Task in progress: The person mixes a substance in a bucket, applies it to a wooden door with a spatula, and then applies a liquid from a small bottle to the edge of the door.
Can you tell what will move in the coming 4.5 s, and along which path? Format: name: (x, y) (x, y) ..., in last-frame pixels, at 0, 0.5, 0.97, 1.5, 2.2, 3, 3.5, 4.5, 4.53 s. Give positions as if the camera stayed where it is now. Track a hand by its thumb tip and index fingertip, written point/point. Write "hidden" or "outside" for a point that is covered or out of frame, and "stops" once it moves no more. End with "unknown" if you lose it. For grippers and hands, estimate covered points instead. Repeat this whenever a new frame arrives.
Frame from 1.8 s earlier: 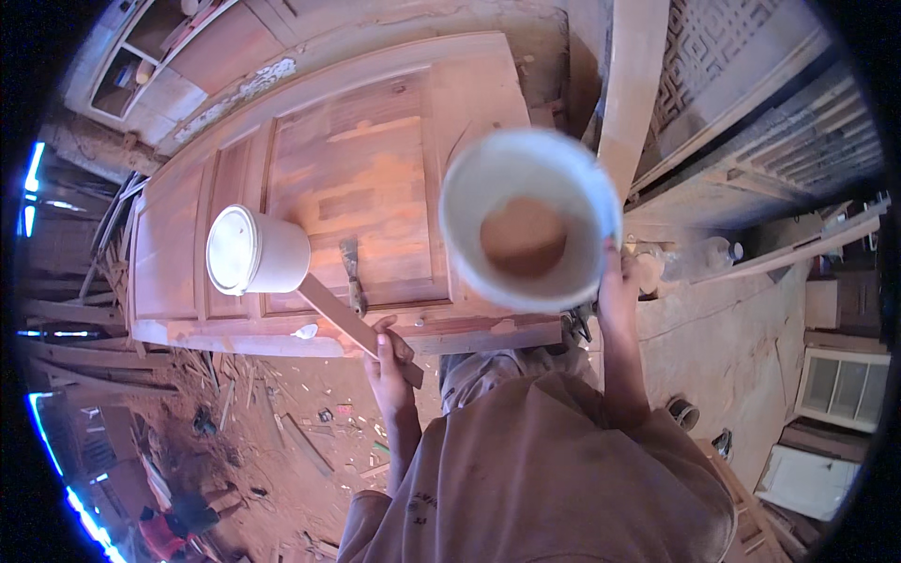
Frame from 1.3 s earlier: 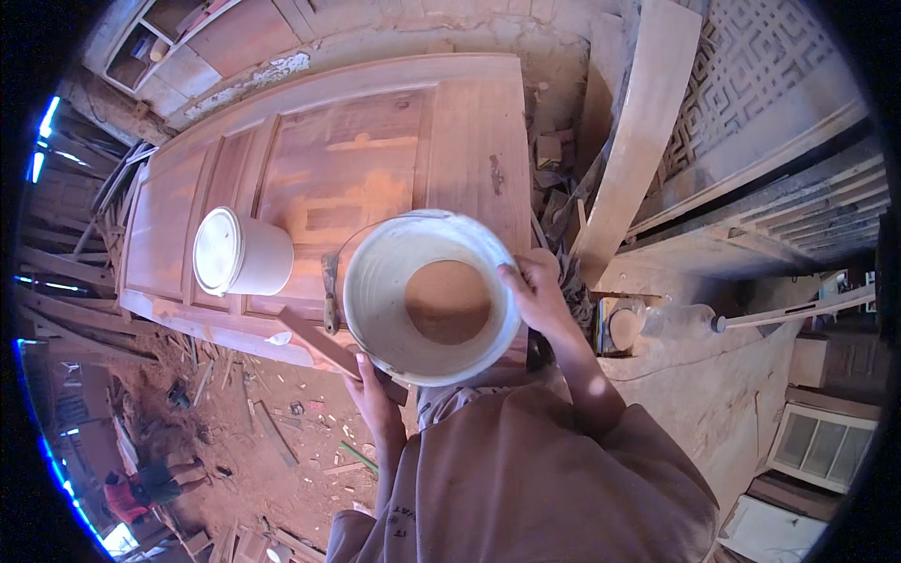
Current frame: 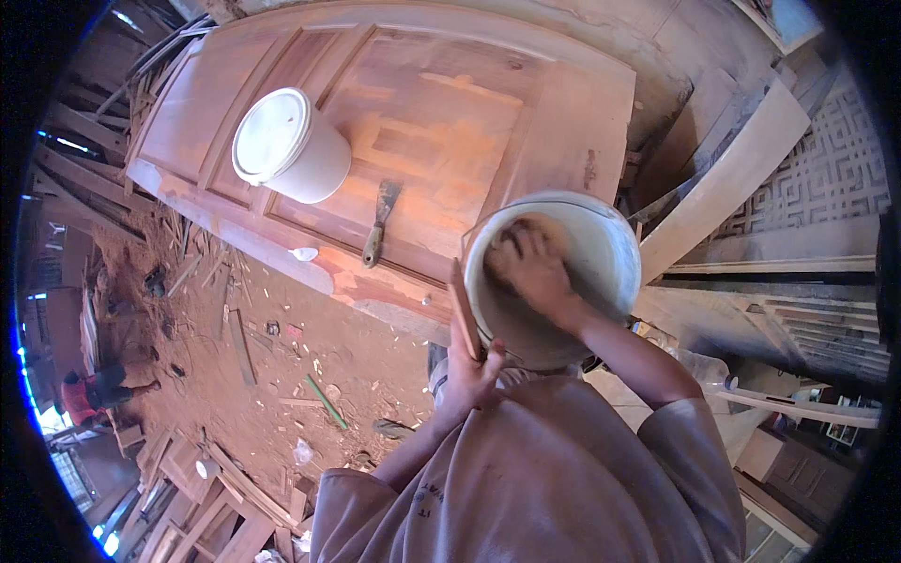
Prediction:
open pale bucket with wire handle: (550, 281) (558, 302) (568, 301) (573, 292) (532, 181) (484, 197) (458, 198) stops
thin flat wooden strip: (466, 312) (487, 351) (514, 372) (577, 373) (417, 146) (374, 191) (306, 183) (627, 143) (625, 139)
left hand: (497, 343)/(467, 307) (501, 370)/(467, 326) (511, 392)/(490, 342) (544, 385)/(533, 329) (464, 186)/(457, 162) (405, 215)/(402, 190) (320, 205)/(317, 201) (616, 174)/(617, 151) (614, 171)/(617, 146)
right hand: (510, 264)/(510, 239) (507, 301)/(520, 267) (533, 310)/(539, 286) (517, 312)/(522, 295) (584, 138)/(586, 165) (532, 159)/(536, 192) (497, 155)/(500, 190) (678, 259)/(670, 274) (678, 257)/(670, 272)

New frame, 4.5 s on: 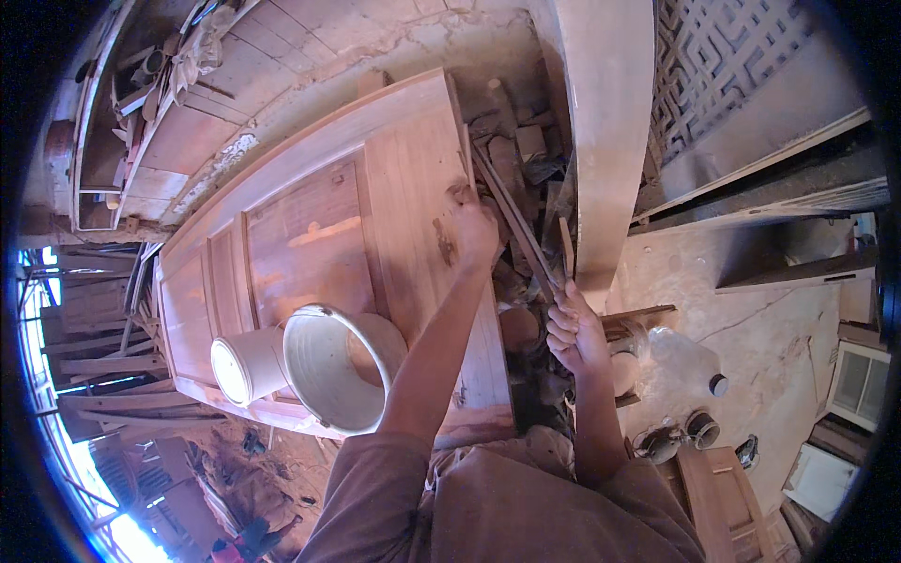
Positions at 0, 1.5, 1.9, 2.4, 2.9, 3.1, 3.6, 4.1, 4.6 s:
thin flat wooden strip: (469, 169) (480, 155) (478, 162) (484, 159) (503, 174) (505, 174) (494, 176) (504, 173) (507, 175)
left hand: (480, 211)/(465, 183) (497, 195)/(492, 190) (499, 205)/(495, 198) (511, 208)/(505, 195) (533, 210)/(530, 195) (534, 204)/(532, 185) (531, 199)/(528, 186) (544, 177)/(540, 162) (519, 160)/(522, 141)
right hand: (576, 283)/(571, 310) (580, 285)/(580, 311) (560, 285)/(563, 311) (543, 142)/(548, 169) (458, 100)/(466, 120) (457, 100)/(463, 119) (448, 101)/(453, 121) (456, 103)/(460, 122) (449, 116)/(451, 137)

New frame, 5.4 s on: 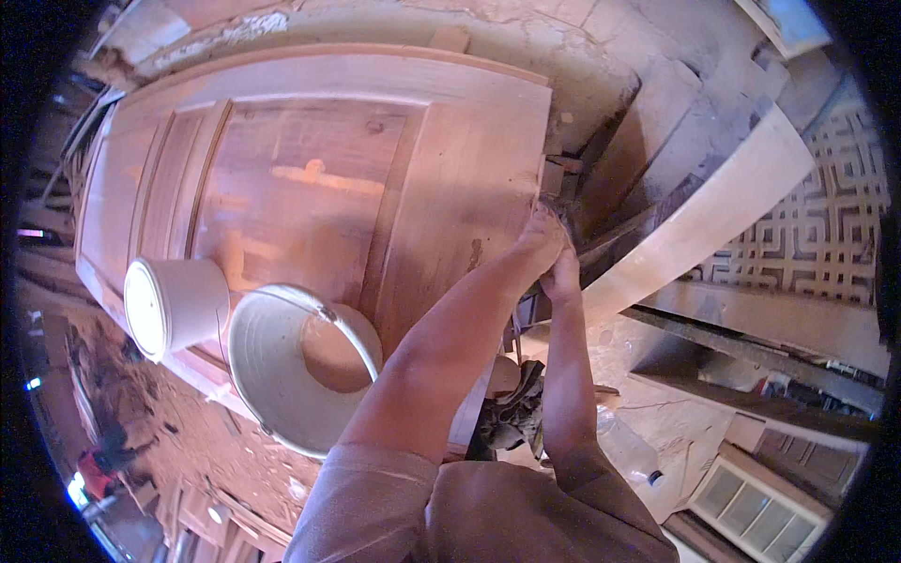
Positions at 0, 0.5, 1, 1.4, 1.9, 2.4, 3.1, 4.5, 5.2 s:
thin flat wooden strip: (539, 190) (540, 196) (528, 213) (526, 192) stops
left hand: (558, 235)/(558, 221) (539, 263)/(536, 253) (519, 215)/(523, 178) (534, 211)/(520, 175) (542, 226)/(526, 186) (543, 213)/(519, 167) (548, 226)/(527, 180) (557, 223)/(531, 172) (545, 223)/(522, 178)

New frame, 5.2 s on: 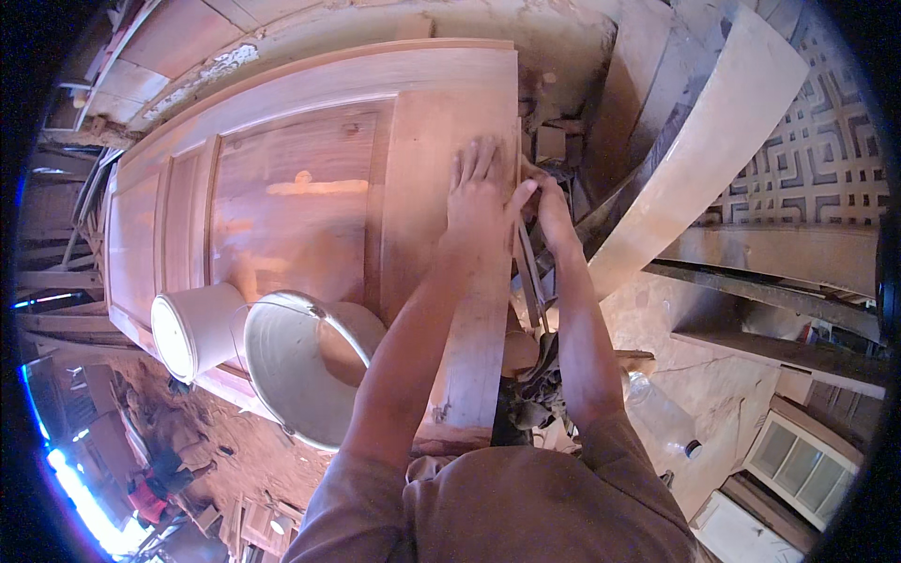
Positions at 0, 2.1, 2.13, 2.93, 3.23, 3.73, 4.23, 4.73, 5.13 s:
left hand: (533, 188)/(503, 146) (530, 191)/(500, 153) (531, 188)/(501, 150) (548, 182)/(515, 134) (543, 209)/(516, 164) (547, 167)/(502, 129) (547, 157)/(515, 119) (532, 176)/(515, 144) (524, 204)/(516, 173)

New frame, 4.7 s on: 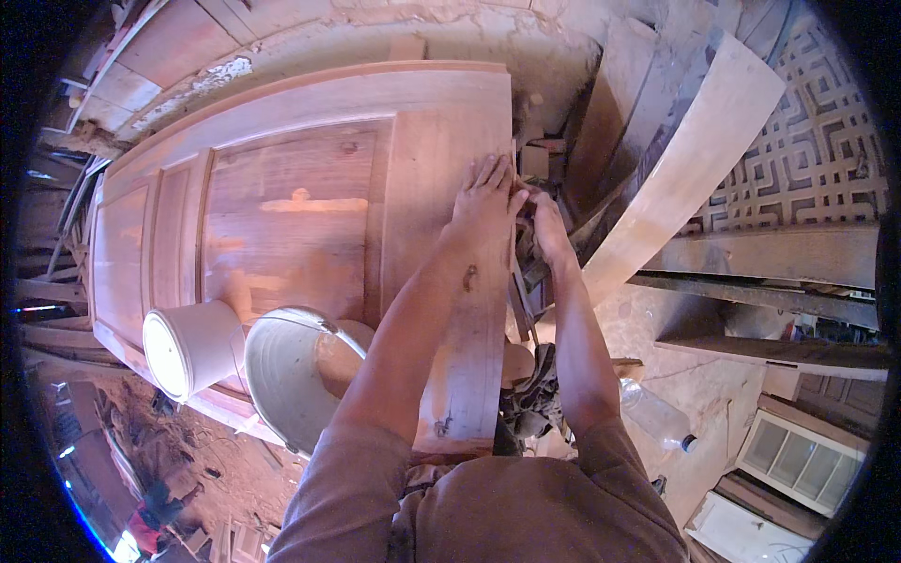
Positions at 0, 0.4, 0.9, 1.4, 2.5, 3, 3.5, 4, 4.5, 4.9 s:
thin flat wooden strip: (514, 180) (516, 184) (524, 184) (521, 187) (523, 186) (528, 182) (533, 178) (520, 174) (514, 188) (512, 184)
left hand: (524, 195)/(507, 164) (516, 221)/(507, 193) (527, 255)/(506, 221) (533, 258)/(510, 229) (520, 249)/(493, 210) (548, 245)/(519, 201) (549, 213)/(520, 178) (538, 225)/(517, 184) (539, 211)/(508, 166) (537, 202)/(504, 151)

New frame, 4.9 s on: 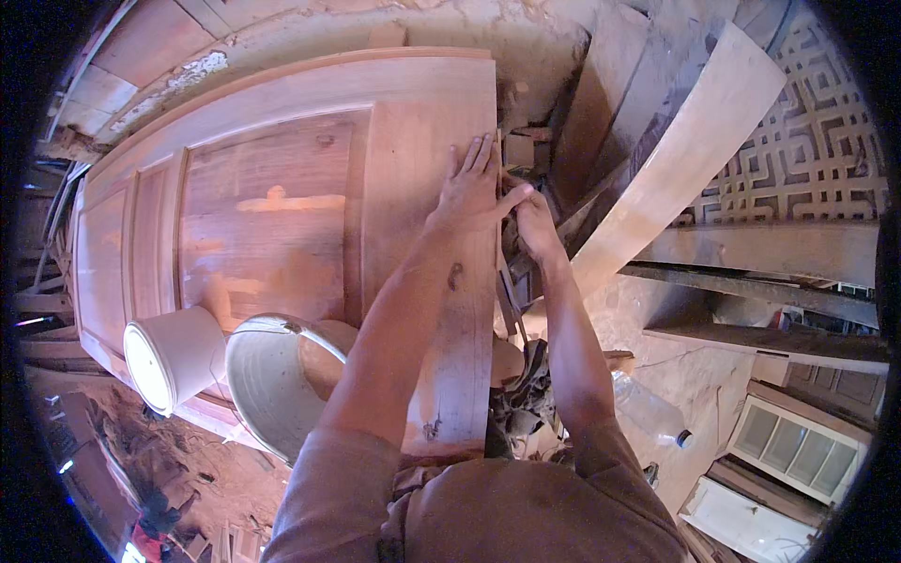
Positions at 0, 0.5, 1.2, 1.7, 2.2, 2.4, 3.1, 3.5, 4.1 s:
thin flat wooden strip: (500, 175) (504, 175) (502, 174) (506, 177) (513, 174) (504, 171) (519, 186) (512, 173) (507, 189)
metal putty knife: hidden hidden hidden hidden hidden hidden (240, 470) (231, 468) (220, 465)
right hand: (518, 192)/(499, 190) (514, 189)/(501, 173) (508, 189)/(500, 173) (520, 190)/(505, 172) (525, 187)/(509, 172) (518, 189)/(504, 173) (524, 176)/(507, 161) (519, 174)/(497, 163) (525, 182)/(504, 168)

